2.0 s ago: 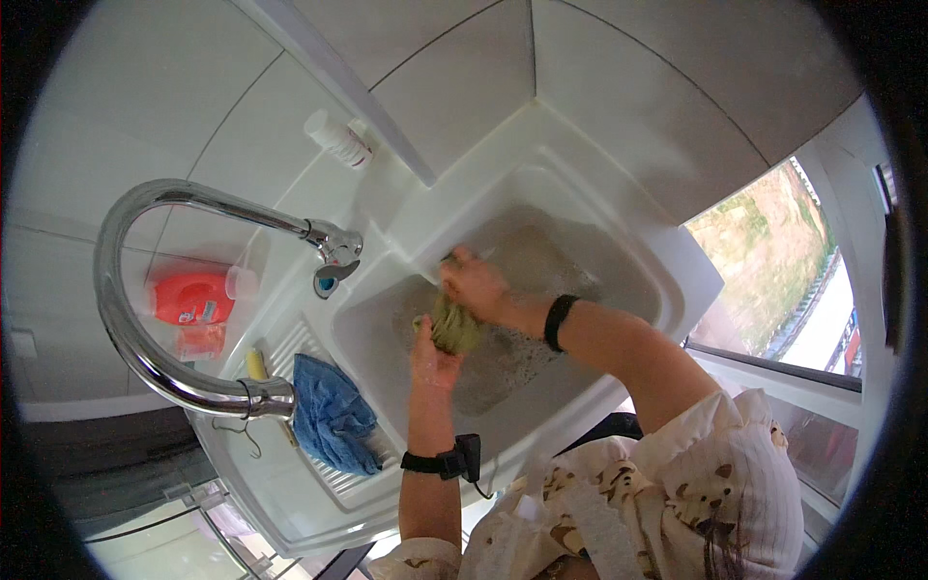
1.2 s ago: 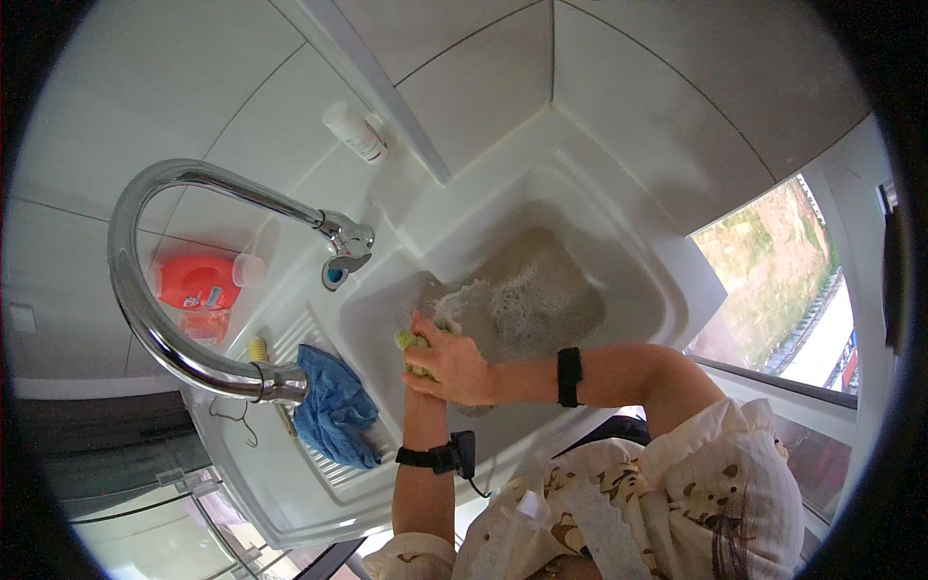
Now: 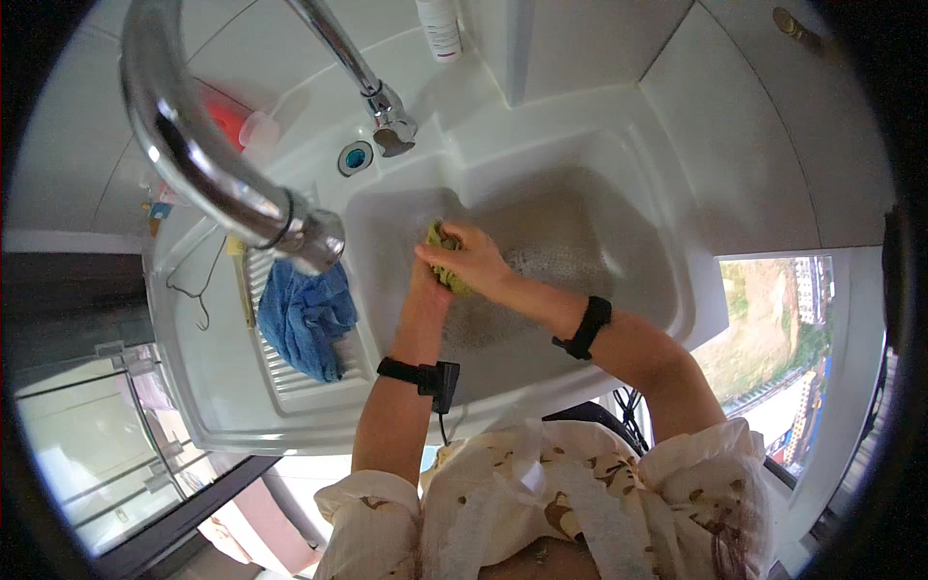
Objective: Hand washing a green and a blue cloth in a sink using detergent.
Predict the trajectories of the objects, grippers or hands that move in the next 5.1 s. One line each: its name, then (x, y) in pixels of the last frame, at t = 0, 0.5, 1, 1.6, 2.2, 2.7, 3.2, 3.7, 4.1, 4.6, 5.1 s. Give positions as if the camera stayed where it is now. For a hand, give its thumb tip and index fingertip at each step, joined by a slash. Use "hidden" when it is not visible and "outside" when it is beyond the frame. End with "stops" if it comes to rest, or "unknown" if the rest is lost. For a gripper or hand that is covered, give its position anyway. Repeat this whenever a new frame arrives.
green cloth: (447, 261) (481, 244) (477, 264) (477, 262) (490, 245) (485, 201) (457, 94) stops
blue cloth: (306, 316) (306, 316) (306, 316) (306, 316) (306, 316) (306, 316) (312, 289) (353, 287) (488, 267) (511, 228) (499, 250)
left hand: (425, 228)/(447, 224) (459, 218)/(469, 219) (444, 255)/(458, 263) (446, 219)/(469, 226) (530, 275)/(527, 255) (499, 231)/(459, 200) (334, 299)/(293, 275) (335, 280)/(336, 277) (448, 268)/(463, 259) (358, 226)/(370, 212) (442, 232)/(419, 229)
right hand: (425, 254)/(433, 249) (475, 213)/(488, 210) (487, 258)/(485, 235) (468, 220)/(467, 222) (469, 241)/(478, 227) (469, 146)/(482, 149) (482, 152)/(486, 92) (394, 308)/(386, 260) (501, 270)/(496, 237) (662, 169)/(641, 148) (551, 230)/(556, 180)

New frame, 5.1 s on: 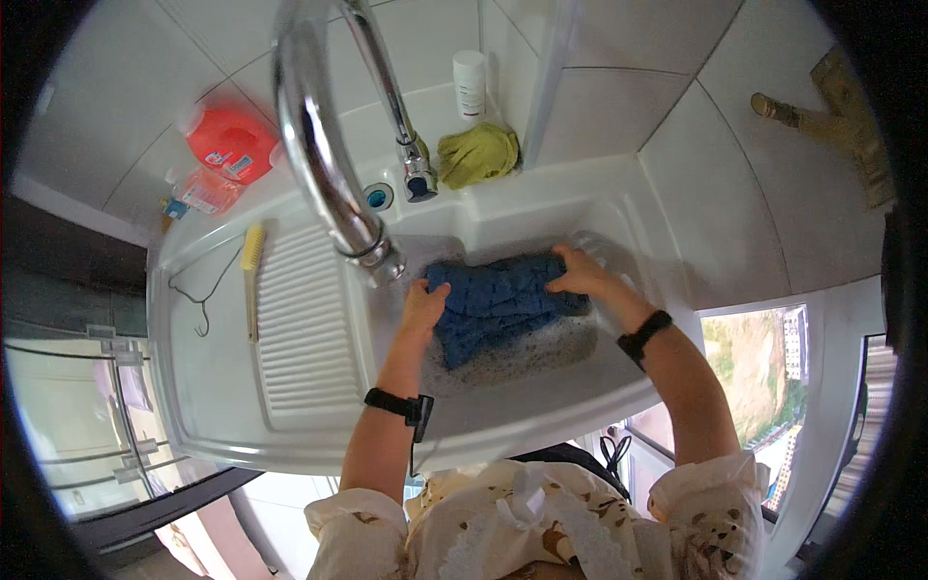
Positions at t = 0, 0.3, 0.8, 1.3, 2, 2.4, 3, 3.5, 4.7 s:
blue cloth: (497, 302) (481, 310) (460, 288) (489, 323) (453, 297) (448, 318) (465, 317) (450, 309) (439, 300)
left hand: (445, 280)/(423, 275) (447, 292)/(425, 297) (429, 282)/(449, 286) (458, 298)/(455, 305) (405, 292)/(430, 291) (426, 277)/(447, 279) (431, 298)/(446, 315) (403, 282)/(431, 285) (408, 284)/(429, 288)
right hand: (547, 286)/(554, 241) (496, 295)/(531, 265) (421, 322)/(429, 297) (519, 276)/(538, 248) (421, 334)/(420, 309) (433, 301)/(441, 277) (474, 316)/(479, 285) (412, 323)/(420, 300) (423, 341)/(414, 301)

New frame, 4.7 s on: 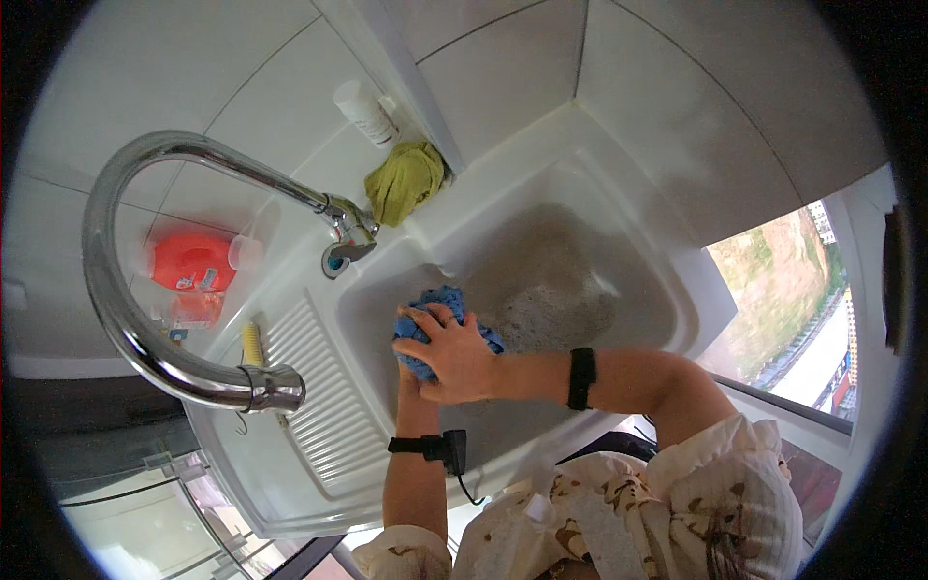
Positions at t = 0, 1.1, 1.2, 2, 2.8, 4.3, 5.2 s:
blue cloth: (436, 328) (466, 335) (457, 337) (480, 324) (427, 334) (495, 301) (512, 354)
left hand: (407, 319)/(431, 313) (438, 316)/(463, 322) (431, 316)/(457, 320) (436, 311)/(449, 311) (392, 316)/(420, 308) (465, 324)/(461, 320) (557, 405)/(546, 387)
right hand: (430, 377)/(406, 342) (468, 336)/(456, 308) (461, 342)/(449, 313) (467, 293)/(484, 262) (420, 385)/(404, 346) (501, 290)/(495, 279) (559, 412)/(553, 372)

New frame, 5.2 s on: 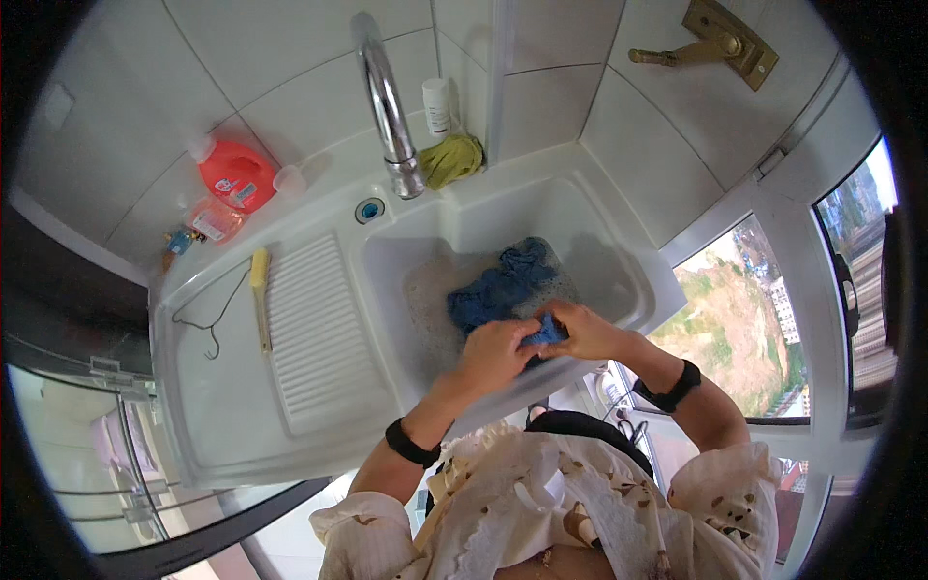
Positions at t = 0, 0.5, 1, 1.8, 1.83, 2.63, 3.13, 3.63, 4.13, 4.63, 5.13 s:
blue cloth: (509, 294) (511, 251) (493, 256) (491, 316) (497, 312) (492, 315) (492, 322) (497, 316) (492, 315) (511, 313) (525, 314)
left hand: (543, 341)/(533, 328) (527, 185)/(514, 181) (353, 206)/(347, 194) (430, 315)/(422, 306) (429, 309)/(421, 301) (434, 315)/(434, 292) (467, 324)/(458, 309) (456, 347)/(452, 338) (454, 343)/(449, 331) (491, 303)/(487, 288) (467, 332)/(452, 300)
right hand: (542, 352)/(540, 316) (527, 275)/(514, 255) (575, 178)/(563, 162) (527, 275)/(520, 266) (522, 275)/(516, 266) (527, 280)/(513, 266) (537, 267)/(533, 246) (542, 410)/(535, 400) (554, 421)/(555, 411) (601, 438)/(594, 423) (551, 259)/(541, 237)

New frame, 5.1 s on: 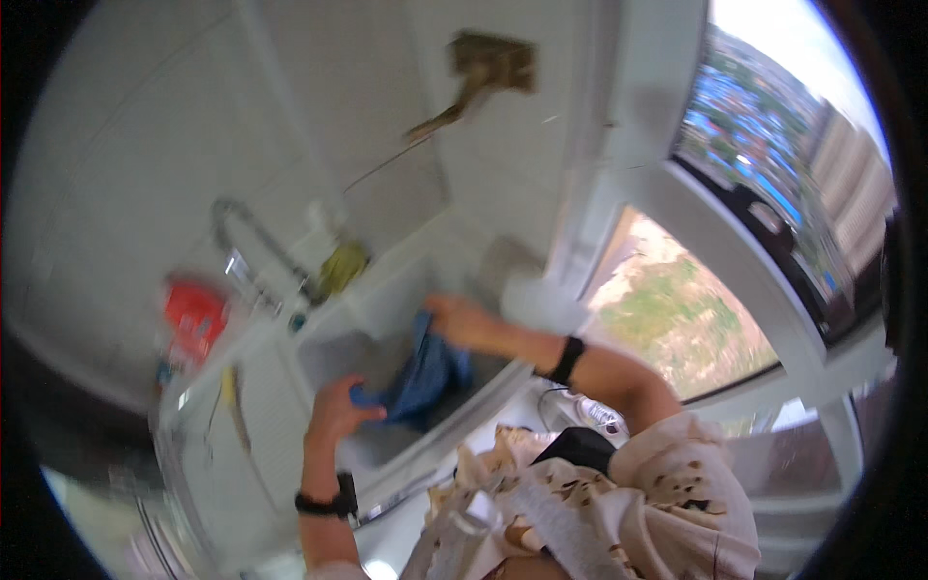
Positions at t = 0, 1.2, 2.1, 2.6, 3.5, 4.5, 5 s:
blue cloth: (425, 377) (396, 341) (384, 391) (402, 378) (406, 381) (363, 374) (377, 387)
left hand: (377, 404)/(360, 381) (402, 319)/(385, 316) (357, 385)/(373, 372) (359, 365)/(369, 358) (359, 354)/(367, 352) (314, 364)/(325, 354) (364, 360)/(372, 351)
right hand: (434, 324)/(423, 308) (382, 325)/(363, 294) (379, 415)/(356, 386) (351, 384)/(352, 364) (378, 338)/(386, 346) (368, 367)/(358, 338) (367, 337)/(378, 332)

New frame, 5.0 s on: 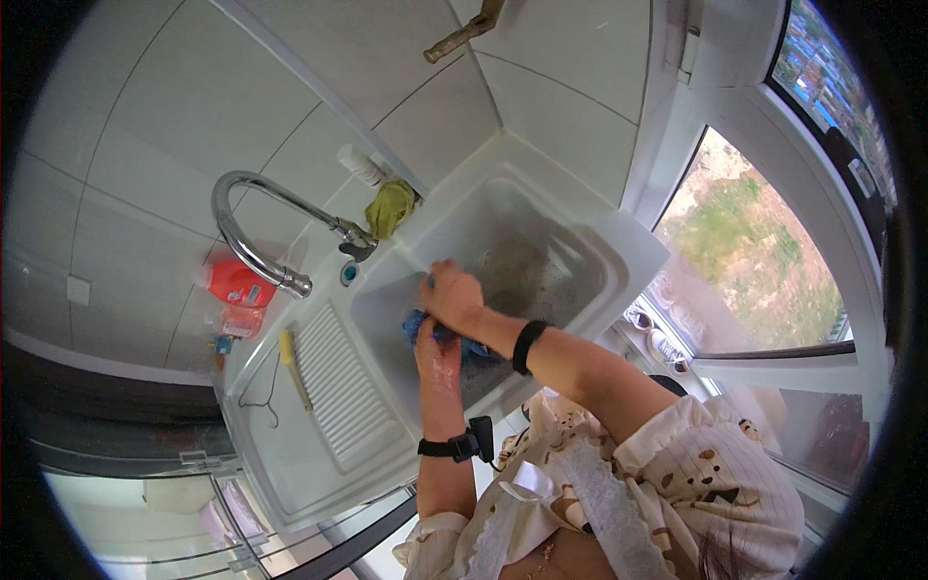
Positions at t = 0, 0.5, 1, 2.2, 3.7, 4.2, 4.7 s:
blue cloth: (439, 333) (426, 324) (440, 318) (448, 332) (453, 316) (459, 281) (478, 285)
left hand: (424, 306)/(433, 294) (403, 303)/(419, 307) (392, 326)/(428, 297) (399, 320)/(418, 306) (466, 342)/(431, 320) (460, 303)/(435, 282) (480, 287)/(458, 266)
right hand: (426, 281)/(437, 274) (414, 319)/(421, 317) (385, 289)/(398, 284) (396, 345)/(400, 332) (457, 302)/(444, 290) (478, 264)/(457, 251) (499, 301)/(462, 255)

